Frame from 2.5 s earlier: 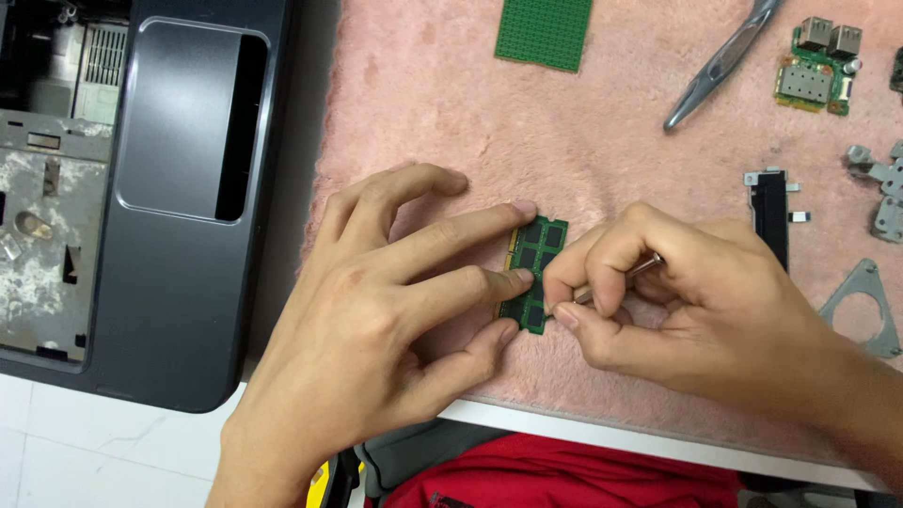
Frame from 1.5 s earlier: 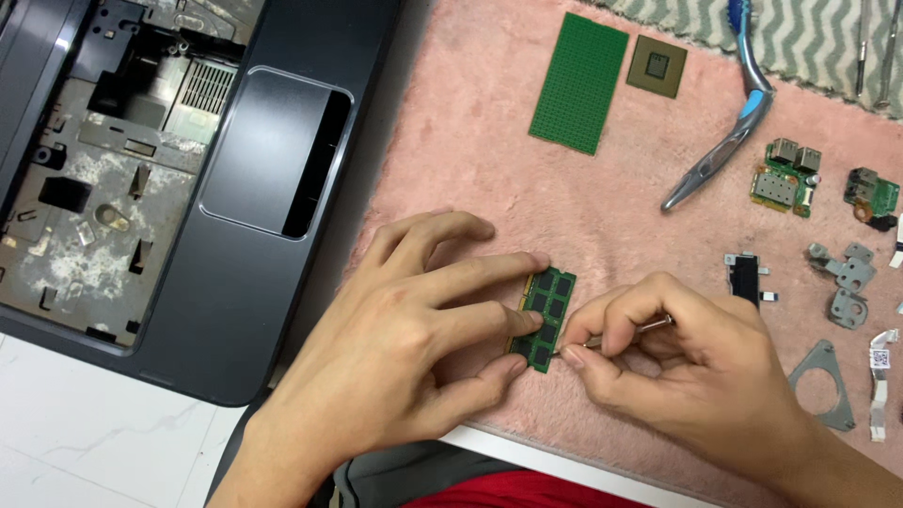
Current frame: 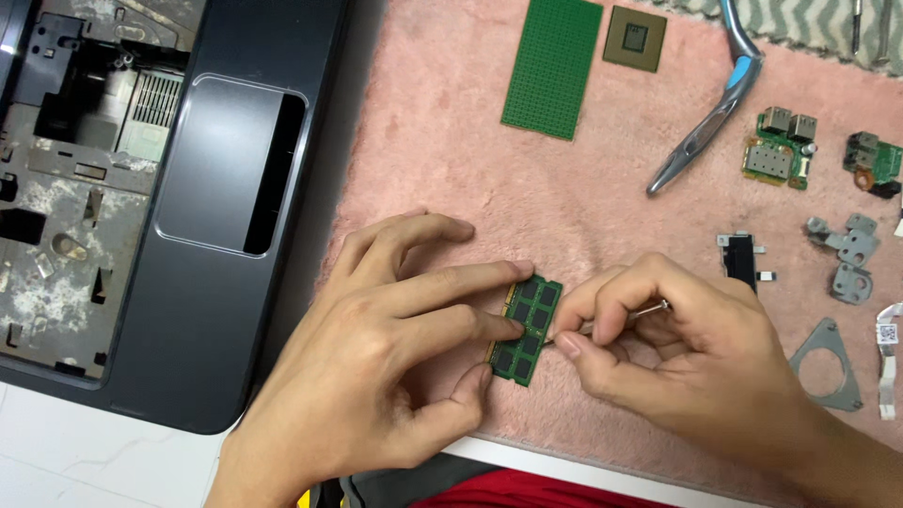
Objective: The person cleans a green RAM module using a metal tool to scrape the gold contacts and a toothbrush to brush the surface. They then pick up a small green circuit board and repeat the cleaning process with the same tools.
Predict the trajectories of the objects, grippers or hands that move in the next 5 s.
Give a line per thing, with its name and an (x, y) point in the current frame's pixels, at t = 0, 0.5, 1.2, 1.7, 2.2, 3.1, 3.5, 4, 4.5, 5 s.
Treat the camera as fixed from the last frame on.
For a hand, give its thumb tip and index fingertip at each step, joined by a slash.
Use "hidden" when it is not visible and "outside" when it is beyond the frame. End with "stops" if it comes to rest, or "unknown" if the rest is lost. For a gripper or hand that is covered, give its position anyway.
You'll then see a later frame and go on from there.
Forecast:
thin metal screwdriver: (607, 323) (608, 312) (605, 313) (605, 312) (606, 320) (600, 319) (606, 310) (628, 291) (614, 302) (615, 297)
left hand: (470, 381)/(515, 336) (515, 382)/(519, 330) (514, 383)/(521, 333) (513, 381)/(524, 332) (488, 397)/(524, 344) (523, 384)/(529, 322) (517, 382)/(531, 323) stops
right hand: (562, 355)/(605, 343) (566, 339)/(613, 326) (564, 341)/(610, 330) (564, 344)/(610, 333) (564, 348)/(616, 340) (557, 347)/(605, 340) (565, 338)/(612, 333) (585, 312)/(635, 309) (573, 322)/(625, 322) (574, 319)/(629, 315)

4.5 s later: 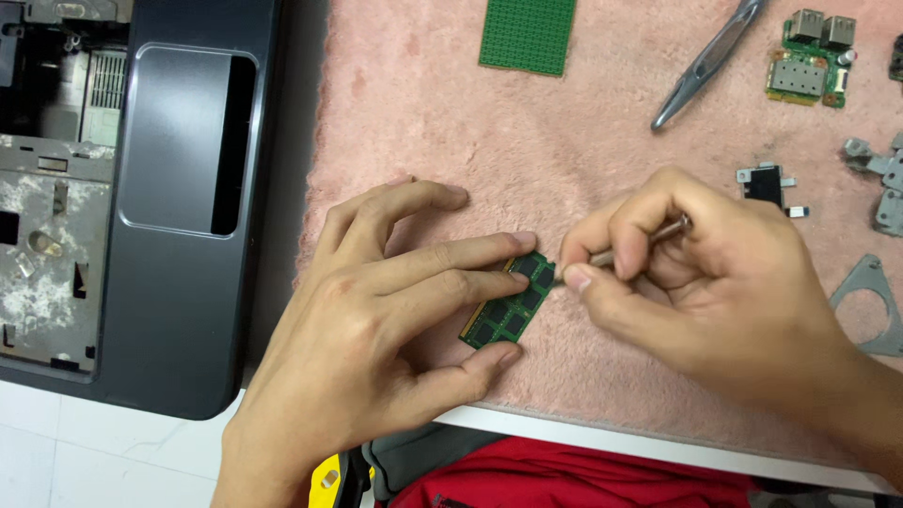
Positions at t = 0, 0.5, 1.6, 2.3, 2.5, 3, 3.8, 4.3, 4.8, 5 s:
green RAM module: (511, 302) (513, 303) (515, 303) (508, 305) (503, 304) (496, 309) (514, 321) (515, 222) (595, 311) (556, 315)
thin metal screwdriver: (618, 254) (631, 248) (639, 238) (618, 253) (611, 252) (583, 283) (701, 197) outside (775, 451) (775, 451)
blue and silver toothbrush: (742, 17) (742, 17) (742, 17) (742, 17) (742, 17) (742, 17) (742, 17) (742, 17) outside outside
left hand: (518, 347)/(524, 284) (513, 349)/(530, 285) (518, 349)/(527, 281) (515, 353)/(524, 282) (513, 351)/(519, 282) (506, 363)/(508, 296) (531, 371)/(529, 276) (506, 197)/(492, 213) (606, 429)/(604, 204) (585, 425)/(571, 214)
right hand: (575, 279)/(630, 274) (576, 276)/(634, 266) (586, 263)/(648, 255) (583, 274)/(646, 268) (582, 270)/(648, 264) (571, 296)/(631, 293) (617, 219)/(655, 193) (670, 273)/(683, 269) (765, 25)/outside (720, 26)/outside

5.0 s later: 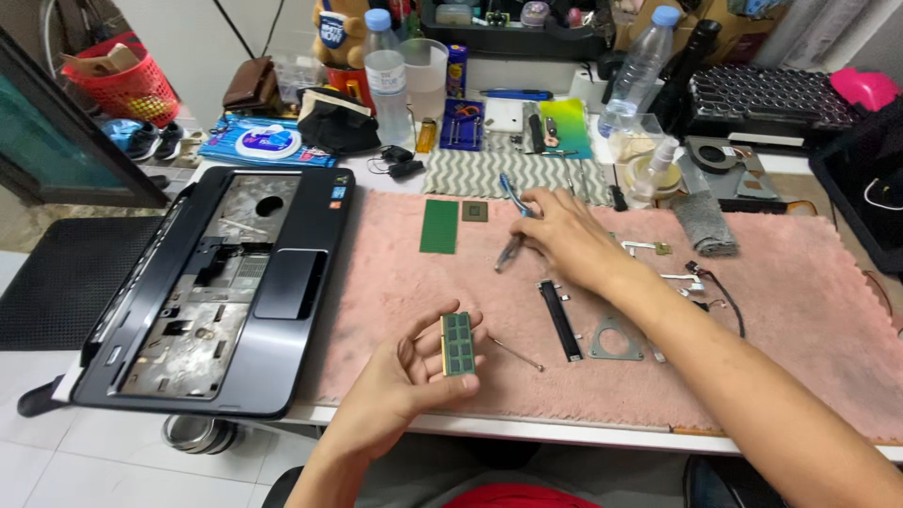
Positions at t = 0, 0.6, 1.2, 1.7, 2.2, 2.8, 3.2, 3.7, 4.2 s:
green RAM module: (457, 344) (461, 344) (495, 360) (512, 343) (511, 337) (500, 318) (490, 288) (512, 314) (507, 316)
blue and silver toothbrush: (519, 223) (588, 309) (611, 356) (638, 351) (634, 362) (620, 359) (640, 344) (576, 382) (629, 340)
left hand: (473, 387)/(461, 306) (477, 389)/(463, 304) (504, 399)/(507, 326) (525, 385)/(518, 306) (528, 378)/(514, 303) (518, 361)/(500, 288) (514, 332)/(488, 248) (520, 346)/(516, 277) (529, 357)/(503, 283)
right hand: (525, 242)/(513, 231) (548, 304)/(593, 310) (537, 352)/(527, 340) (554, 340)/(564, 342) (549, 358)/(553, 352) (543, 361)/(546, 354) (566, 333)/(560, 333) (532, 340)/(521, 333) (566, 309)/(552, 293)

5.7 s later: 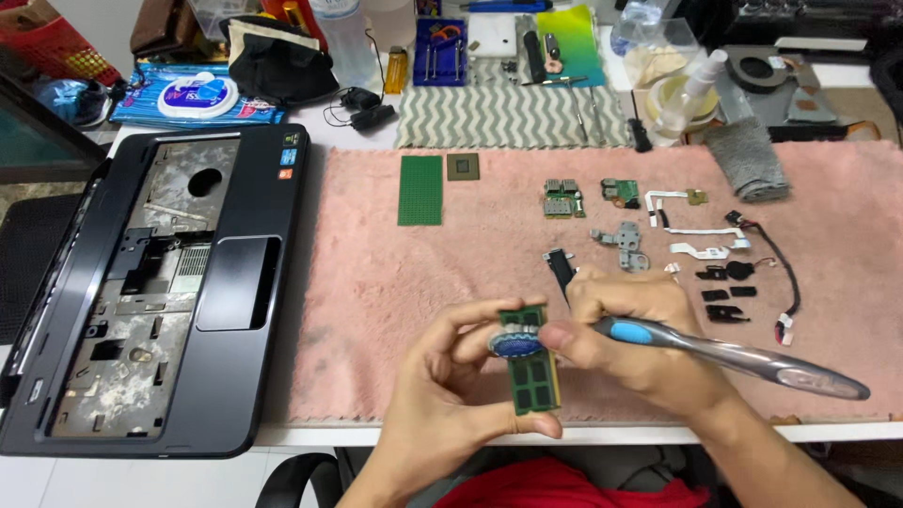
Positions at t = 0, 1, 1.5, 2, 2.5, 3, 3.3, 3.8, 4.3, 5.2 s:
green RAM module: (529, 361) (516, 331) (508, 319) (515, 330) (456, 247) (455, 218) (456, 209) (462, 201) stops
blue and silver toothbrush: (674, 341) (667, 333) (760, 309) (763, 350) (743, 300) (733, 302) (731, 307) (735, 303) (792, 293) (804, 280)
small green circuit board with two USB ports: (563, 192) (563, 192) (563, 192) (563, 192) (563, 192) (563, 192) (563, 192) (563, 192) (561, 193) (587, 230)
left hand: (554, 434)/(518, 311) (544, 402)/(498, 299) (534, 386)/(488, 280) (539, 401)/(494, 291) (472, 294)/(455, 209) (455, 259)/(461, 182) (455, 244)/(466, 173) (496, 231)/(496, 166) (562, 197)/(560, 182) (594, 273)/(582, 213)
right hand: (545, 328)/(602, 356) (537, 354)/(601, 368) (658, 278)/(714, 331) (640, 323)/(691, 374) (653, 262)/(679, 326) (659, 265)/(687, 328) (659, 271)/(682, 333) (656, 265)/(677, 326) (683, 246)/(705, 310) (706, 236)/(702, 295)

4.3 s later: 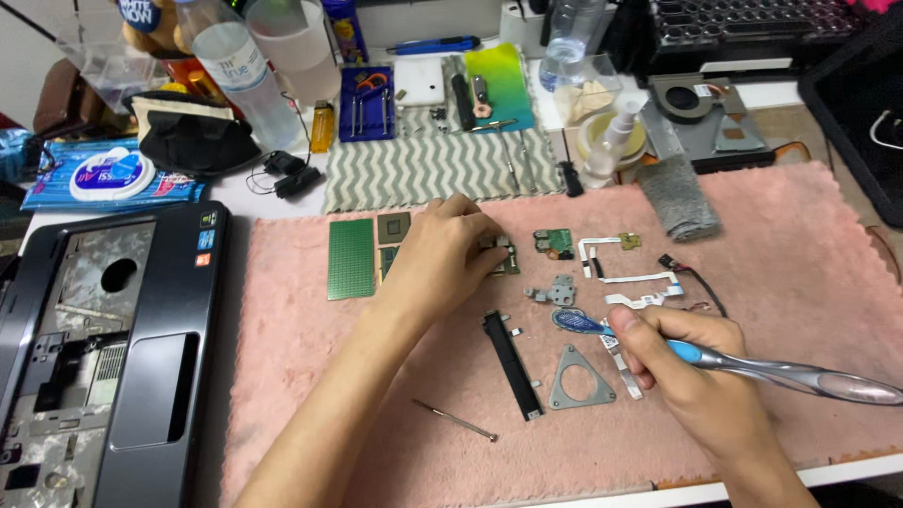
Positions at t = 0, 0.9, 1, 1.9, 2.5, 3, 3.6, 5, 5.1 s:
blue and silver toothbrush: (720, 361) (729, 350) (713, 355) (560, 322) (524, 304) (544, 383) (561, 421) (579, 447) (594, 452)
small green circuit board with two USB ports: (498, 250) (512, 311) (505, 326) (422, 347) (423, 349) (436, 356) (456, 380) (464, 344) (436, 341)
left hand: (500, 253)/(496, 238) (520, 360)/(508, 289) (513, 371)/(496, 308) (425, 384)/(424, 329) (421, 388)/(426, 331) (429, 373)/(432, 325) (446, 397)/(426, 313) (462, 386)/(438, 315) (431, 373)/(415, 313)
right hand: (614, 312)/(641, 378) (634, 303)/(636, 362) (621, 311)/(623, 368) (500, 314)/(484, 276) (488, 281)/(475, 253) (499, 348)/(484, 327) (493, 384)/(471, 358) (521, 411)/(498, 376) (535, 416)/(507, 384)

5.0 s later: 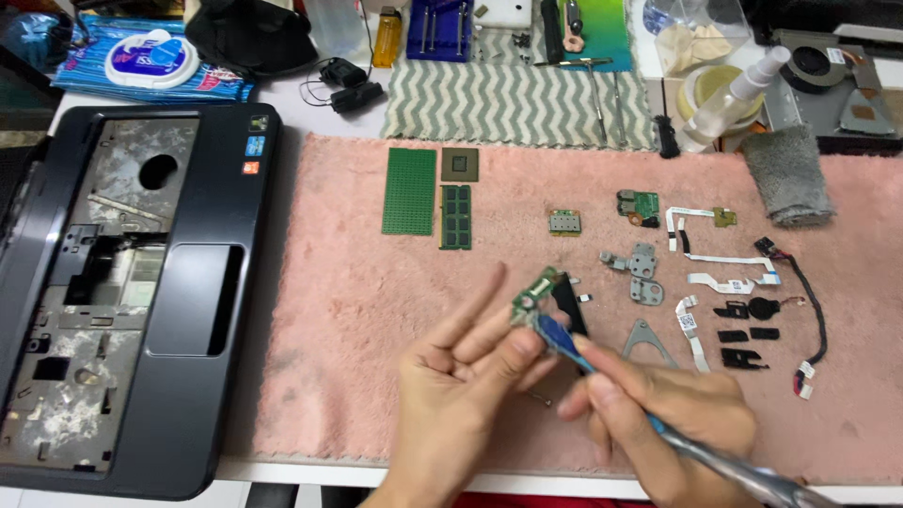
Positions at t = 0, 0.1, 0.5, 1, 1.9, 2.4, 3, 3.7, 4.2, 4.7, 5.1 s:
thin metal screwdriver: (536, 397) (536, 397) (536, 397) (536, 397) (641, 350) (690, 323) (706, 320) (699, 330) (689, 329) (679, 328) (675, 331)
blue and silver toothbrush: (669, 435) (681, 442) (630, 290) (586, 213) stops
small green circuit board with two USB ports: (535, 303) (504, 296) (484, 300) (465, 309) (504, 349) (543, 346) (574, 333) (577, 353) (579, 369) (569, 365) (570, 366)
left hand: (531, 348)/(505, 268) (499, 329)/(479, 262) (464, 320)/(483, 278) (459, 322)/(486, 270) (522, 367)/(512, 323) (510, 345)/(553, 315) (538, 336)/(575, 295) (547, 361)/(585, 309) (560, 386)/(582, 318) (548, 378)/(571, 330) (547, 382)/(571, 332)
right hand: (597, 385)/(576, 343) (610, 393)/(581, 354) (618, 269)/(562, 217) (563, 303)/(531, 274) (642, 374)/(628, 348) (685, 349)/(667, 314) (698, 321)/(695, 317) (665, 341)/(694, 327) (653, 345)/(678, 333) (641, 345)/(669, 332) (641, 344)/(664, 336)

